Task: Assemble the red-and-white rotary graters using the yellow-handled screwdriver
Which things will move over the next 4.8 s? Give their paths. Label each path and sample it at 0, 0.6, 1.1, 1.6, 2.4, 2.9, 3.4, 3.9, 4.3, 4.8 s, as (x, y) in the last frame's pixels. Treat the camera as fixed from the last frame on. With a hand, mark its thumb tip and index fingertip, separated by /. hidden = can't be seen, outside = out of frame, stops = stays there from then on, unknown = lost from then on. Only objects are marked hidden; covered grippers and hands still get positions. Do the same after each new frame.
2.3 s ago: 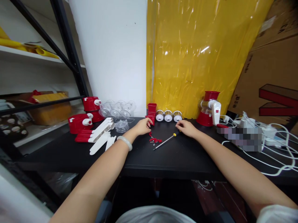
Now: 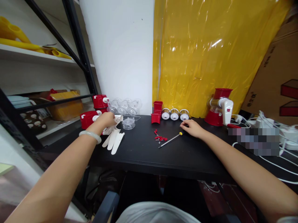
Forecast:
white crank arm with red grip: (137, 123) (158, 122) (163, 125) (164, 127) (164, 127) (160, 125) (164, 124) (161, 108) stops
flat white crank cover: (117, 142) (117, 142) (117, 142) (139, 133) (175, 116) (179, 115) (179, 122) (173, 125) stops
right hand: (181, 126)/(181, 127) (181, 126)/(181, 127) (181, 126)/(181, 127) (182, 125)/(182, 127) (175, 122)/(174, 116) (183, 115)/(183, 119) (183, 122)/(186, 126) (182, 120)/(183, 122) (165, 139)/(164, 135) (164, 137)/(164, 136)

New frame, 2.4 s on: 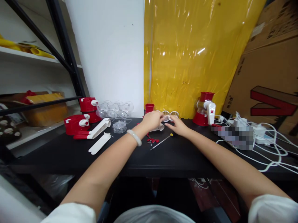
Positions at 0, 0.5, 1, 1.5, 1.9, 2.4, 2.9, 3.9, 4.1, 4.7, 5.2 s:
white crank arm with red grip: (158, 128) (152, 127) (155, 125) (152, 110) (148, 109) (149, 111) (148, 107) (154, 114) (156, 116) (158, 118) (158, 118)
flat white crank cover: (165, 118) (169, 117) (170, 123) (163, 127) stops
small red plastic latch: hidden hidden hidden hidden (154, 139) (153, 139) (159, 125) (161, 120) (166, 117) (163, 117) (162, 118)
left hand: (164, 118)/(162, 119) (153, 123)/(151, 122) (153, 127)/(152, 126) (150, 113)/(150, 112) (151, 111)/(146, 106) (152, 113)/(148, 107) (150, 108)/(147, 102) (155, 111)/(156, 115) (157, 113)/(158, 116) (159, 115)/(160, 118) (159, 115)/(160, 118)
right hand: (166, 123)/(165, 118) (174, 116)/(173, 120) (174, 123)/(176, 126) (172, 121)/(173, 123) (156, 141)/(156, 137) (156, 139)/(156, 138) (161, 126)/(162, 125) (162, 122)/(161, 121) (165, 120)/(164, 117) (164, 119)/(163, 117) (162, 121)/(162, 118)

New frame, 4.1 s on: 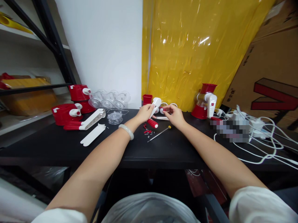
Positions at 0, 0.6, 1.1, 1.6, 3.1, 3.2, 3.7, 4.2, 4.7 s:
white crank arm with red grip: (154, 107) (156, 109) (157, 109) (158, 110) (158, 112) (158, 112) (159, 112) (159, 113) (156, 113)
left hand: (155, 105)/(156, 109) (157, 107)/(158, 111) (157, 107)/(158, 111) (159, 108)/(160, 112) (161, 109)/(161, 112) (161, 109)/(162, 112) (162, 110)/(162, 113) (162, 110)/(162, 114) (157, 109)/(163, 116)
right hand: (163, 112)/(163, 109) (162, 112)/(161, 109) (160, 113)/(160, 110) (161, 111)/(163, 110) (161, 112)/(164, 110) (161, 112)/(164, 110) (160, 113)/(166, 109) (161, 113)/(166, 99) (162, 113)/(163, 104)

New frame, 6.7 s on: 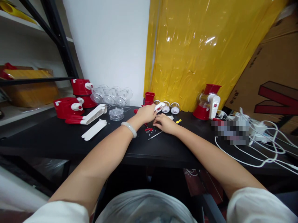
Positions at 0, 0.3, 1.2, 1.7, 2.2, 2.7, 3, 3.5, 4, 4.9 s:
white crank arm with red grip: (157, 107) (157, 107) (157, 107) (159, 107) (161, 106) (161, 106) (161, 106) (162, 107) stops
left hand: (157, 112)/(154, 110) (157, 112)/(154, 110) (157, 112)/(154, 110) (159, 112)/(156, 110) (162, 111)/(158, 109) (161, 111)/(158, 110) (161, 111)/(159, 109) (162, 112)/(159, 110) (162, 113)/(160, 111) (166, 117)/(163, 112)
right hand: (154, 125)/(154, 125) (157, 125)/(155, 125) (159, 126)/(160, 126) (164, 113)/(166, 114) (165, 111)/(167, 112) (163, 111)/(164, 113) (163, 111)/(165, 114) (163, 111)/(165, 111) (163, 111)/(170, 106) (165, 109)/(174, 95)

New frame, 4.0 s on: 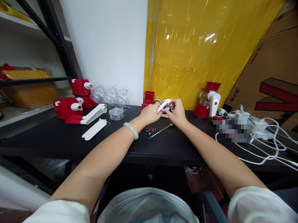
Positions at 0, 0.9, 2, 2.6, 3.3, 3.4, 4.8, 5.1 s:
white crank arm with red grip: (162, 106) (163, 107) (155, 104) stops
small red plastic latch: hidden (167, 107) (158, 105) stops
small red plastic latch: (149, 129) (149, 129) (149, 129) (149, 129) (153, 124) (154, 124) (154, 124) hidden
left hand: (162, 111)/(160, 109) (166, 115)/(163, 111) (156, 107)/(154, 108) stops
right hand: (163, 110)/(170, 104) (165, 108)/(173, 94) (157, 117)/(157, 115) (152, 128)/(152, 128) (156, 125)/(155, 124) (155, 127)/(155, 127) (153, 127)/(153, 127) (151, 130)/(151, 129)

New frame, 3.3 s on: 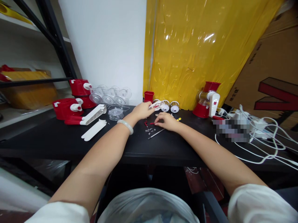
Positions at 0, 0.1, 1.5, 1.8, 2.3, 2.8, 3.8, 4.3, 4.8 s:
right hand: (156, 125)/(155, 125) (154, 128)/(154, 127) (152, 127)/(152, 127) (151, 130)/(151, 129) (152, 127)/(154, 127) (151, 128)/(148, 125) (148, 129)/(147, 128) (150, 128)/(150, 128) (148, 129)/(147, 128)

